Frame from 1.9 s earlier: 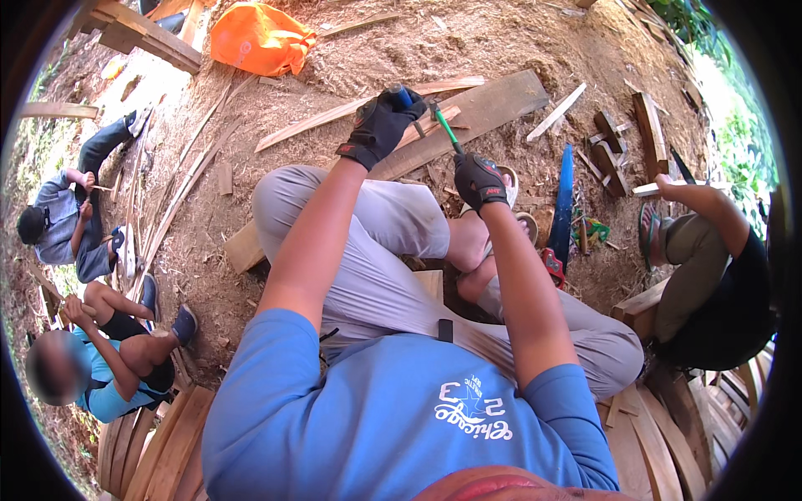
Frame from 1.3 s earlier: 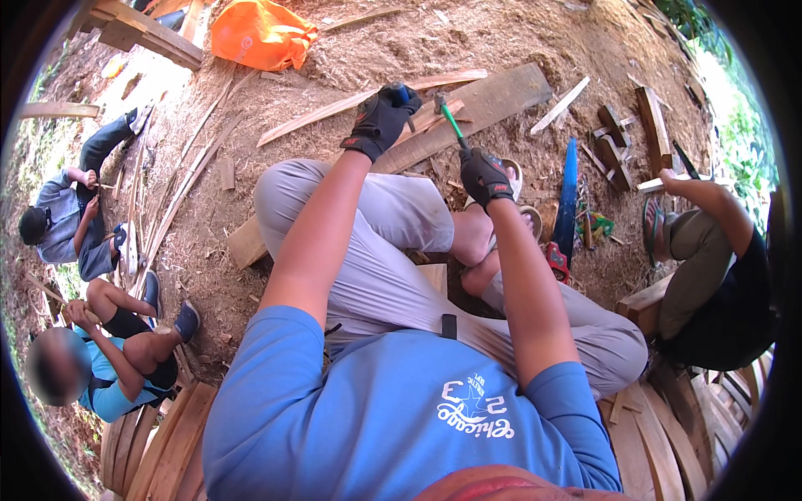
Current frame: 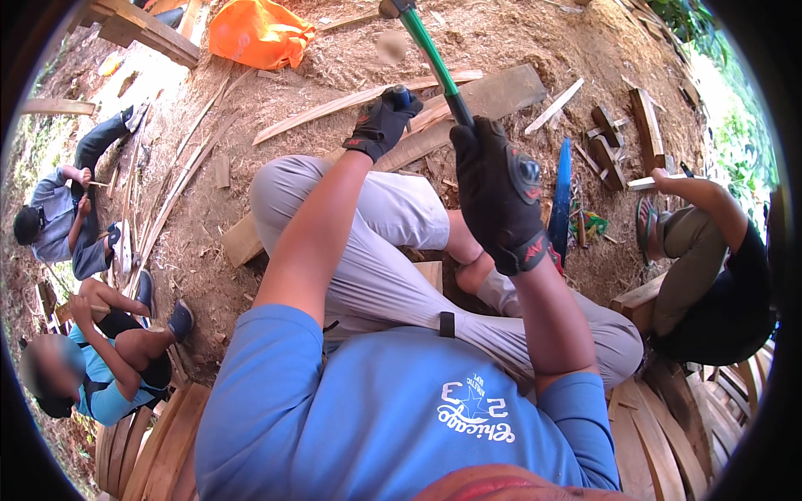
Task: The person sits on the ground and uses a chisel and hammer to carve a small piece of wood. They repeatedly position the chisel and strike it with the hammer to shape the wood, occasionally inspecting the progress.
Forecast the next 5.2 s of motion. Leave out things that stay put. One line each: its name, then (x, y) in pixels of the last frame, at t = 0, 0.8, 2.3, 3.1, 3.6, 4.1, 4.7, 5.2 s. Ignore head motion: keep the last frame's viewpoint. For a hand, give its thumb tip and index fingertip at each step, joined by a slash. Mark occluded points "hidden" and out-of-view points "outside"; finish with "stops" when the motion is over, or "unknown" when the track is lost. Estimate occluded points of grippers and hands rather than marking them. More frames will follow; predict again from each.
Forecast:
green-handled claw hammer: (446, 83) (456, 102) (447, 132) (422, 110) (429, 104) (459, 74) (450, 86) (460, 120)
right hand: (458, 141)/(462, 147) (463, 145)/(465, 152) (459, 154)/(465, 167) (437, 151)/(447, 162) (450, 151)/(453, 156) (463, 150)/(458, 149) (458, 146)/(460, 148) (464, 149)/(472, 161)

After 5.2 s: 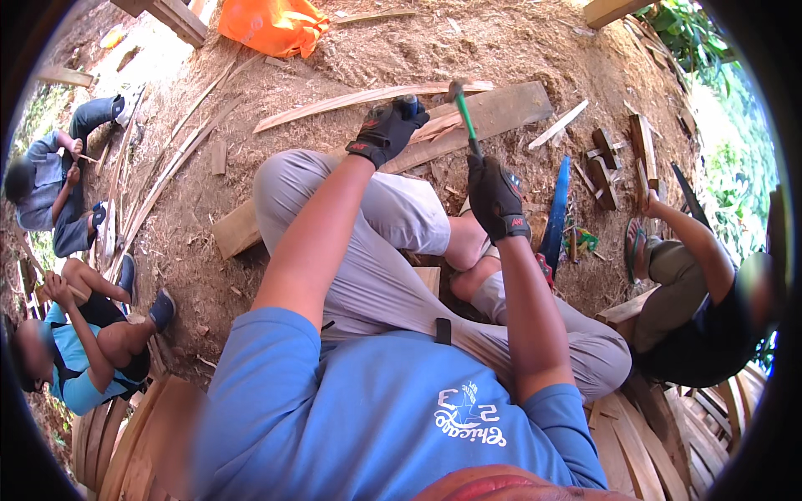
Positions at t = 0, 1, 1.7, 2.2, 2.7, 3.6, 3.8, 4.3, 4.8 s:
green-handled claw hammer: (471, 130) (477, 142) (488, 105) (497, 88) (469, 129) (504, 111) (484, 133) (513, 103) (469, 138)
left hand: (427, 118)/(416, 116) (427, 107)/(419, 105) (436, 113)/(426, 108) (440, 115)/(429, 115) (441, 114)/(427, 109) (437, 116)/(429, 111) (439, 114)/(427, 113) (437, 118)/(424, 113) (438, 126)/(431, 123)
right hand: (473, 159)/(478, 171) (479, 176)/(479, 178) (498, 143)/(499, 155) (499, 150)/(499, 154) (486, 168)/(490, 175) (492, 167)/(501, 172) (498, 172)/(505, 179) (503, 163)/(508, 167) (475, 171)/(479, 173)

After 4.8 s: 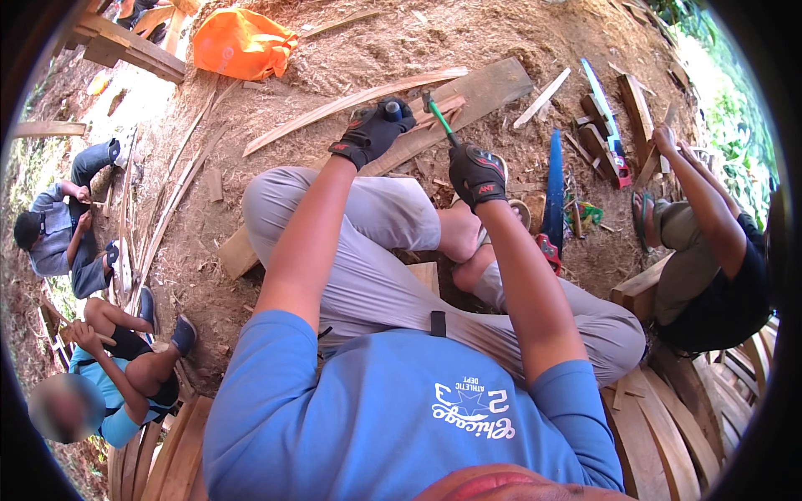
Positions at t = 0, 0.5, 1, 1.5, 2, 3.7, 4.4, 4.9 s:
green-handled claw hammer: (447, 129) (444, 136) (447, 138) (449, 138) (456, 130) (457, 123) (461, 132) (464, 132)
blue-handled chisel: (393, 113) (361, 94) (378, 119) (380, 119) (383, 117) (383, 117) (395, 118) (399, 110)
left hand: (413, 122)/(407, 120) (381, 95)/(376, 95) (393, 120)/(388, 117) (393, 123)/(388, 118) (395, 125)/(390, 120) (404, 124)/(398, 122) (409, 116)/(405, 115) (416, 110)/(407, 107)
right hand: (458, 161)/(463, 162) (459, 172)/(464, 165) (456, 166)/(465, 168) (456, 166)/(466, 169) (461, 157)/(469, 162) (464, 161)/(471, 173) (471, 163)/(473, 162) (473, 167)/(475, 164)

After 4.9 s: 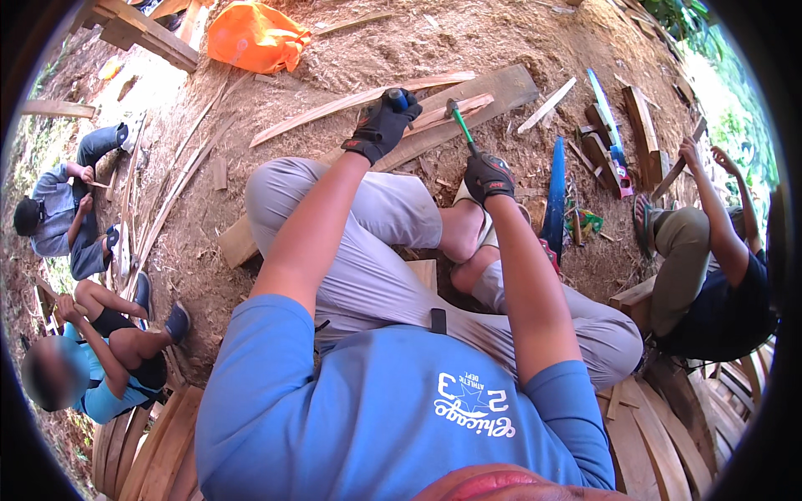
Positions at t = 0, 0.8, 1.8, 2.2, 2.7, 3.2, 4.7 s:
green-handled claw hammer: (466, 133) (458, 75) (471, 85) (458, 81) (459, 136) stops
blue-handled chisel: (402, 108) (398, 104) (400, 105) (400, 105) (404, 107) (401, 90) (408, 102)
left hand: (419, 108)/(411, 105) (418, 108)/(410, 105) (418, 110)/(408, 105) (417, 111)/(408, 108) (421, 112)/(412, 108) (412, 83)/(406, 91) (420, 109)/(413, 106)
right hand: (474, 167)/(475, 164) (470, 127)/(475, 131) (475, 137)/(482, 143) (463, 142)/(474, 147) (472, 165)/(476, 167) (469, 171)/(472, 169) (471, 177)/(472, 167)

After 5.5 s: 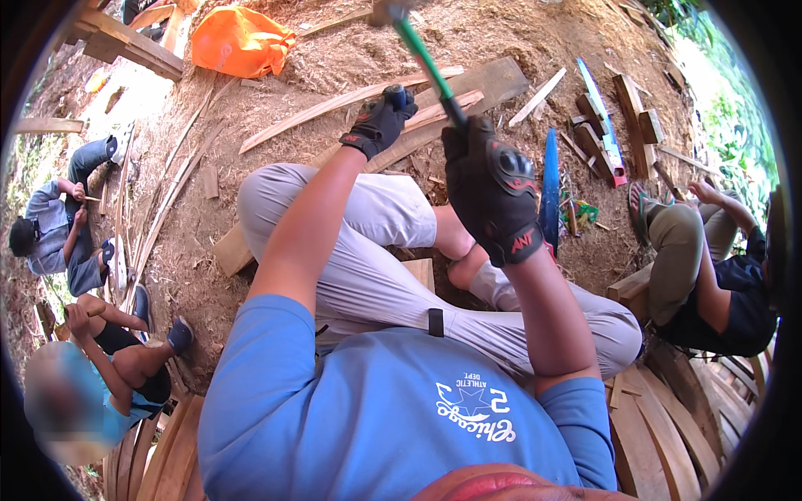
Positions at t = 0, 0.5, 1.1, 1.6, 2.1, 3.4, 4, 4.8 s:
green-handled claw hammer: (440, 85) (430, 117) (448, 115) (443, 135) (441, 134) (442, 133) (444, 130) (441, 84)
blue-handled chisel: (399, 101) (395, 102) (391, 101) (387, 111) (409, 122) (381, 106) (384, 106) (390, 102)
left hand: (413, 107)/(403, 102) (412, 108)/(403, 102) (406, 111)/(397, 105) (401, 117)/(397, 112) (417, 122)/(411, 116) (390, 107)/(386, 102) (399, 108)/(393, 102) (399, 110)/(391, 106)
right hand: (451, 146)/(464, 154) (446, 151)/(460, 161) (455, 153)/(461, 155) (454, 171)/(459, 172) (455, 169)/(457, 168) (454, 169)/(457, 167) (457, 161)/(463, 162) (446, 140)/(457, 146)

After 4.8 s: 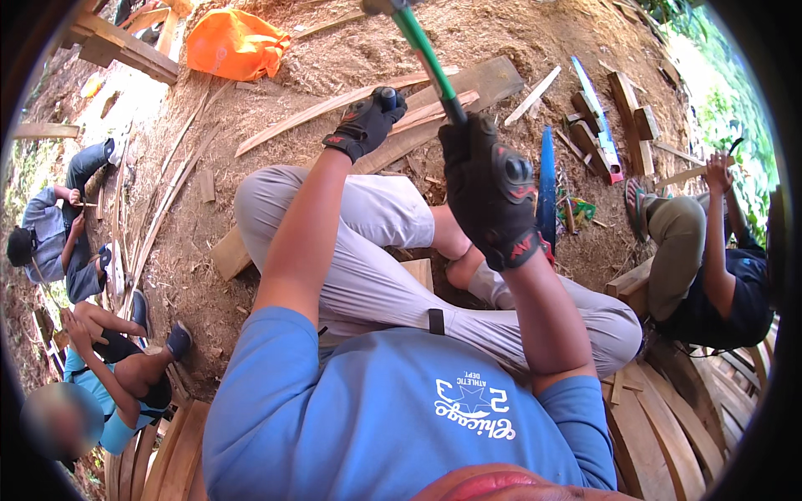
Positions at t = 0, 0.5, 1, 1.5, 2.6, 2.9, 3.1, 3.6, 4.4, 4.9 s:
green-handled claw hammer: (441, 83) (427, 122) (434, 102) (443, 134) (516, 179) (516, 179) (516, 179) hidden hidden hidden
blue-handled chisel: (388, 101) (392, 104) (390, 103) (386, 104) (428, 157) stops
small split piece of wood: (424, 115) (424, 115) (424, 115) (424, 115) (423, 113) (425, 110) (437, 107) (523, 131) (536, 139) (542, 155)
left hand: (398, 109)/(390, 105) (405, 111)/(395, 104) (404, 110)/(395, 105) (400, 113)/(394, 107) (408, 117)/(404, 112) (413, 130)/(404, 119) (429, 112)/(419, 105) (506, 140)/(515, 147) (523, 143)/(528, 151) (541, 161)/(537, 174)
right hand: (446, 139)/(457, 145) (447, 152)/(455, 158) (444, 142)/(458, 149) (453, 163)/(457, 165) (570, 219)/(573, 220) (551, 222)/(556, 210) (548, 193)/(559, 182) (525, 176)/(531, 188) (542, 175)/(537, 189) (559, 160)/(544, 180)

